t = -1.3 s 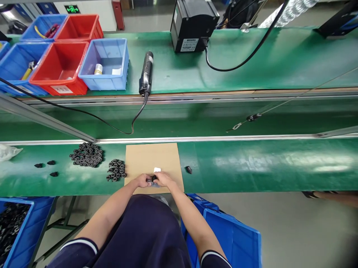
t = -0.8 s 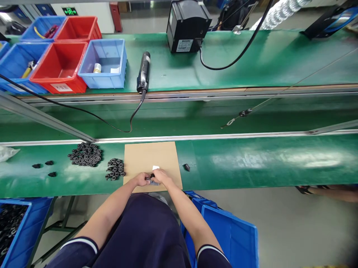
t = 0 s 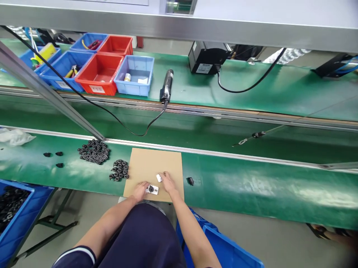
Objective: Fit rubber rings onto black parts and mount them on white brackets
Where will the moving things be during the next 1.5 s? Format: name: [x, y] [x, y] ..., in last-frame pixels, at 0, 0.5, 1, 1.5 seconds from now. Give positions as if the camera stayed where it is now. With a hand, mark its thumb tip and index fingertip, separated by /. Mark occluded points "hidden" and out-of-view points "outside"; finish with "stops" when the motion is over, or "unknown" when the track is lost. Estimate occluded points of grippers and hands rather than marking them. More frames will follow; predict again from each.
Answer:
small white square block: [160, 177] [160, 178] [162, 183] [151, 190]

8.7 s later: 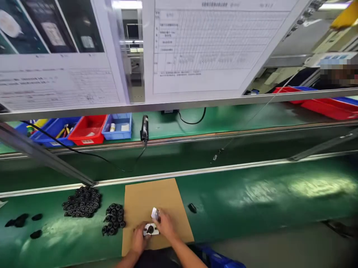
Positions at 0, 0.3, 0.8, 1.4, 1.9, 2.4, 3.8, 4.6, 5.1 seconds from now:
black plastic part with rubber ring: [150, 229] [155, 228] [161, 228] [198, 219] stops
black plastic part with rubber ring: hidden hidden hidden [124, 223] [124, 223] [123, 224] [159, 222] [149, 222] [149, 221]
left hand: [149, 238]/[151, 225] [154, 234]/[157, 229] [157, 238]/[162, 232] [136, 249]/[139, 243] [104, 239]/[102, 232] [121, 231]/[125, 223] [152, 232]/[150, 229] [153, 227]/[151, 223] [153, 226]/[151, 224]
right hand: [156, 222]/[156, 213] [158, 220]/[159, 213] [166, 218]/[166, 222] [194, 218]/[193, 214] [195, 218]/[197, 215] [186, 219]/[188, 215] [157, 225]/[158, 215] [148, 224]/[147, 217] [148, 224]/[149, 221]

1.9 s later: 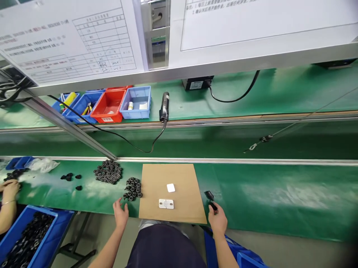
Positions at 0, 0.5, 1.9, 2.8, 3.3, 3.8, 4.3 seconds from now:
black plastic part with rubber ring: [140, 195] [139, 196] [173, 201] [163, 199] [163, 198] [163, 197] [164, 209]
left hand: [125, 204]/[123, 199] [138, 201]/[141, 196] [165, 208]/[164, 205] [166, 204]/[164, 200] [166, 204]/[165, 201] [167, 203]/[166, 200] [165, 213]/[164, 205]
right hand: [212, 205]/[214, 203] [201, 205]/[204, 201] [170, 204]/[172, 196] [162, 201]/[162, 195] [162, 201]/[163, 198] [162, 199]/[165, 198] [168, 189]/[171, 185]

